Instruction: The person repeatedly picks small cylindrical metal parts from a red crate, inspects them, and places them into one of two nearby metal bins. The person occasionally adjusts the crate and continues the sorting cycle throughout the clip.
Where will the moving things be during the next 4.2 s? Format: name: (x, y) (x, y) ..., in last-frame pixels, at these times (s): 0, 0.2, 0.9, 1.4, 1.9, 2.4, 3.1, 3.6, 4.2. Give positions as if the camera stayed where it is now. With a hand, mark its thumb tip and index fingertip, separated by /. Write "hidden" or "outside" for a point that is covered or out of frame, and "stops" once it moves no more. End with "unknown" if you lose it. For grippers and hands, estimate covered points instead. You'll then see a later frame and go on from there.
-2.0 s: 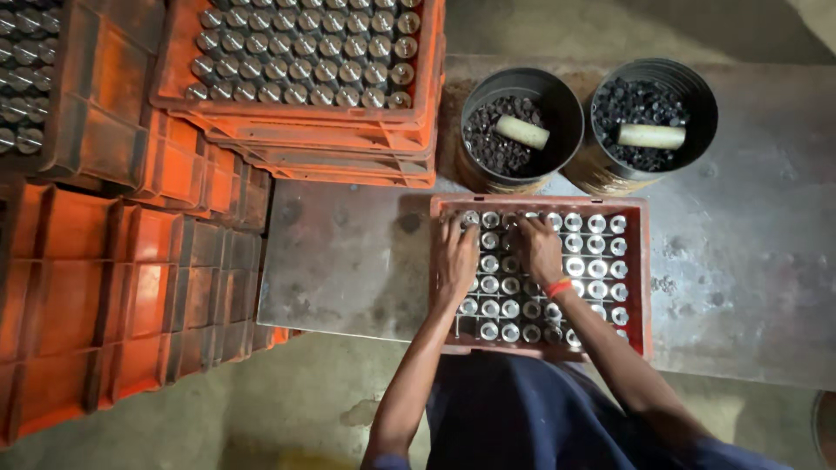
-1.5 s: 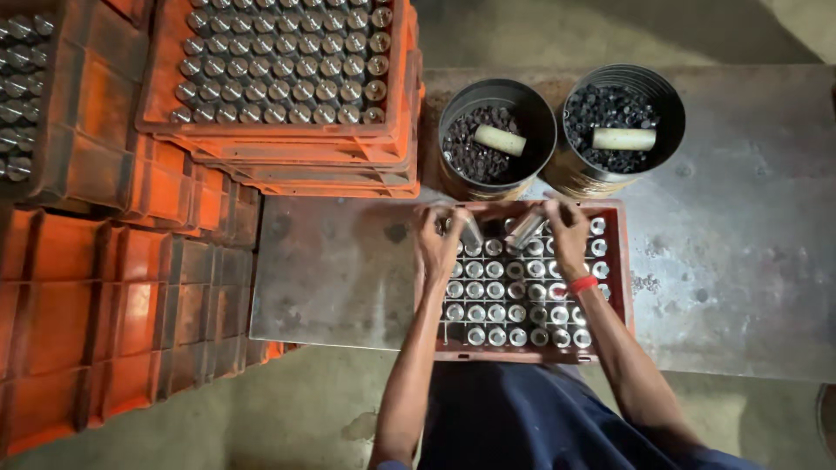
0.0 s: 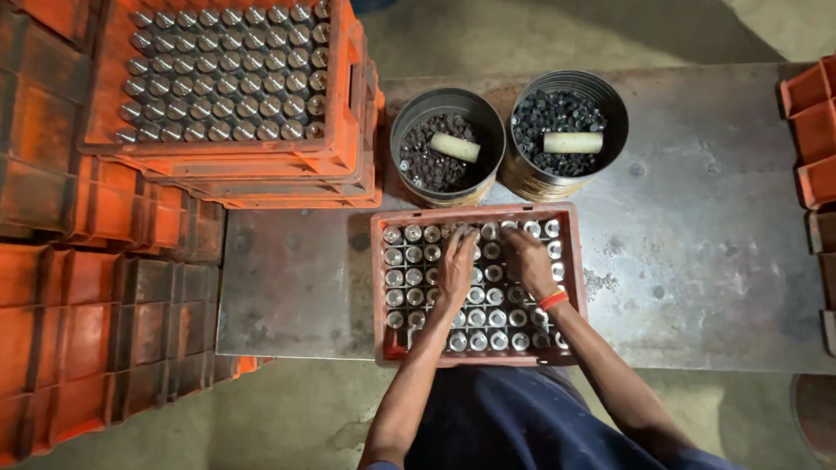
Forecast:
shiny metal cylinder: hidden hidden hidden hidden hidden hidden (433, 265) (406, 258) (406, 258)
left hand: (475, 244)/(475, 228) (513, 234)/(501, 219) (518, 246)/(505, 220) (460, 273)/(461, 265) (411, 280)/(411, 274) (398, 261)/(384, 240) (397, 268)/(386, 253) (399, 281)/(384, 264) (398, 296)/(383, 274)
right hand: (506, 247)/(503, 227) (535, 235)/(532, 215) (529, 245)/(546, 220) (546, 233)/(557, 221) (551, 246)/(568, 222) (417, 264)/(416, 252) (421, 268)/(433, 251) (408, 285)/(407, 275) (412, 293)/(413, 270)

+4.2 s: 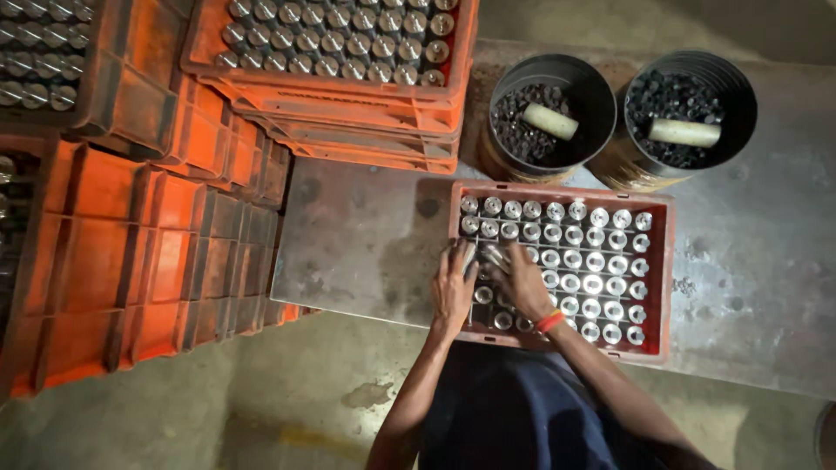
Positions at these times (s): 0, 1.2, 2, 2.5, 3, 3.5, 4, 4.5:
shiny metal cylinder: hidden (523, 270) (483, 272) (483, 272) (483, 272) hidden hidden hidden
left hand: (476, 266)/(464, 242) (442, 267)/(442, 261) (465, 296)/(452, 276) (470, 299)/(456, 290) (472, 319)/(463, 291) (475, 296)/(478, 274) (518, 231)/(504, 217) (518, 247)/(505, 230)
right hand: (492, 265)/(495, 242) (528, 261)/(528, 251) (477, 314)/(477, 297) (495, 305)/(494, 296) (485, 320)/(484, 294) (529, 257)/(533, 239) (524, 234)/(527, 225) (544, 238)/(572, 221)

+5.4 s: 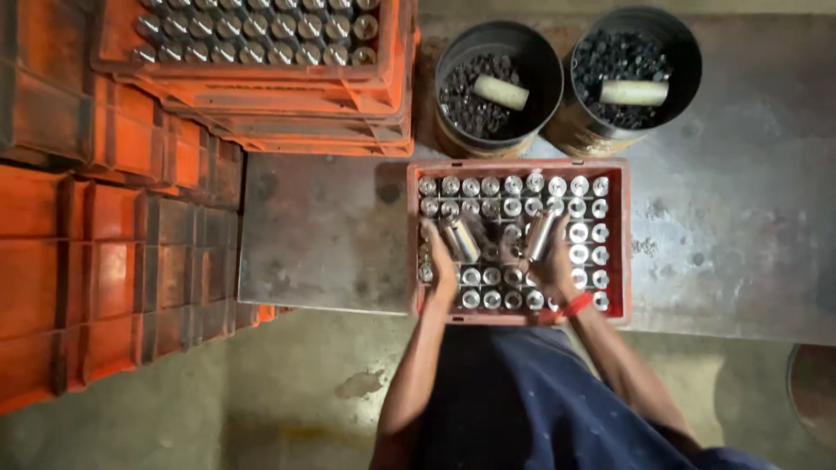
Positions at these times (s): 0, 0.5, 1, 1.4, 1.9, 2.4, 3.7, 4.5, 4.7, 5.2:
shiny metal cylinder: (539, 235) (491, 231) (491, 231) (491, 231) (491, 231) (491, 231) hidden hidden hidden hidden
shiny metal cylinder: hidden hidden (537, 254) (493, 251) (490, 255) (490, 255) hidden hidden hidden hidden
shiny metal cylinder: hidden hidden hidden hidden (523, 280) (493, 275) hidden hidden hidden hidden
left hand: (459, 226)/(457, 221) (475, 253)/(470, 234) (449, 245)/(453, 243) (470, 277)/(473, 258) (466, 279)/(461, 266) (475, 304)/(480, 285) (501, 243)/(497, 236) (517, 226)/(508, 203) (514, 232)/(513, 217) (500, 230)/(486, 221)
right hand: (540, 236)/(536, 238) (504, 262)/(497, 244) (552, 231)/(538, 232) (506, 284)/(507, 257) (534, 268)/(538, 256) (502, 309)/(496, 276) (537, 235)/(540, 226) (536, 227)/(550, 212) (547, 240)/(543, 219) (599, 224)/(587, 211)

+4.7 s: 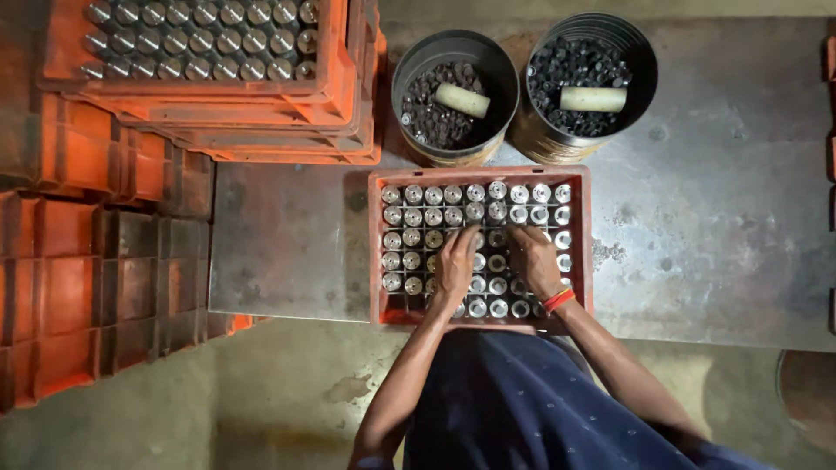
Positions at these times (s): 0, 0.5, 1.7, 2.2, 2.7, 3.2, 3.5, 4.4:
shiny metal cylinder: hidden (533, 243) (496, 241) (496, 241) (496, 241) (496, 241) (496, 241) hidden
shiny metal cylinder: hidden hidden (521, 272) (495, 263) (495, 263) (495, 263) (495, 263) hidden
shiny metal cylinder: hidden hidden hidden hidden (520, 291) (497, 287) (497, 287) hidden
shiny metal cylinder: hidden hidden hidden hidden hidden hidden (534, 311) (498, 311)
left hand: (479, 239)/(477, 224) (461, 237)/(450, 227) (476, 262)/(482, 260) (480, 296)/(469, 280) (475, 289)/(471, 277) (468, 312)/(484, 297) (474, 308)/(476, 297) (524, 224)/(507, 211)
right hand: (512, 246)/(507, 225) (560, 230)/(550, 216) (507, 273)/(517, 260) (493, 299)/(492, 282) (507, 289)/(520, 279) (502, 317)/(494, 299) (544, 302)/(541, 292) (537, 224)/(539, 214)

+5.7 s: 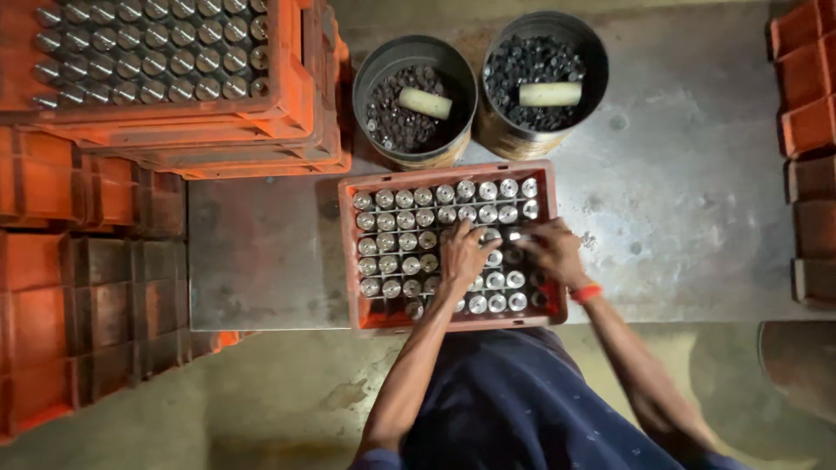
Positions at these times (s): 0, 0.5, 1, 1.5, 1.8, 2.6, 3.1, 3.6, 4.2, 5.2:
shiny metal cylinder: hidden hidden hidden hidden hidden hidden hidden (540, 300) (518, 305) (518, 305)
left hand: (501, 240)/(485, 226) (493, 253)/(491, 233) (491, 259)/(486, 240) (500, 275)/(488, 255) (489, 286)/(481, 270) (496, 303)/(498, 282) (489, 311)/(495, 301) (503, 309)/(491, 289) (526, 273)/(552, 257) (533, 282)/(533, 272)
right hand: (519, 241)/(529, 228) (515, 257)/(518, 236) (508, 265)/(509, 255) (521, 280)/(525, 262) (523, 294)/(518, 272) (531, 301)/(516, 277) (520, 312)/(515, 294) (529, 309)/(531, 292) (546, 310)/(524, 296) (553, 315)/(542, 297)

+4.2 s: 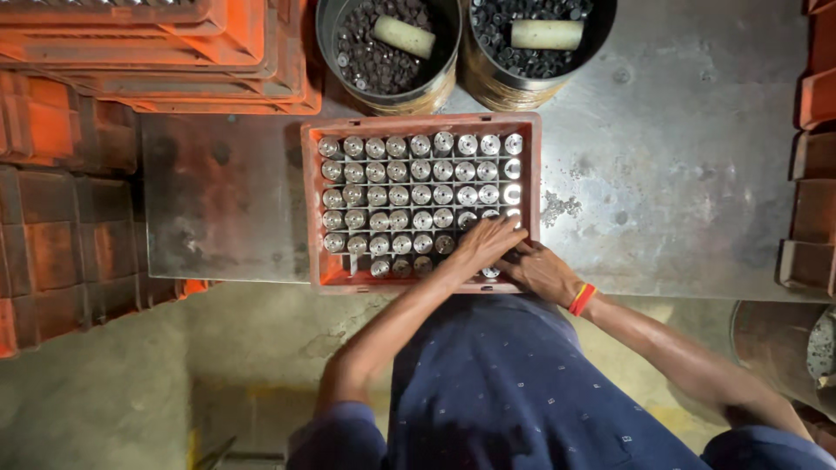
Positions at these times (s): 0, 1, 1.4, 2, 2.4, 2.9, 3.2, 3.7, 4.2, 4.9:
shiny metal cylinder: hidden hidden hidden (491, 195) (510, 189) (512, 195) (512, 195) hidden hidden hidden
shiny metal cylinder: hidden hidden hidden (534, 247) (524, 231) (554, 233) (555, 222) hidden hidden hidden
left hand: (504, 235)/(532, 220) (509, 245)/(511, 235) (507, 205)/(495, 193) (486, 170)/(507, 184) (513, 174)/(517, 168) (513, 175)/(504, 162) (510, 168)/(499, 165) (445, 229)/(442, 222) (314, 263)/(312, 256) (283, 254)/(280, 248)
right hand: (521, 275)/(500, 259) (526, 281)/(516, 262) (514, 234)/(524, 211) (520, 240)/(525, 222) (512, 241)/(512, 214) (543, 237)/(549, 222) (552, 227)/(554, 211) (517, 232)/(519, 205) (411, 64)/(421, 44) (362, 66)/(377, 57)

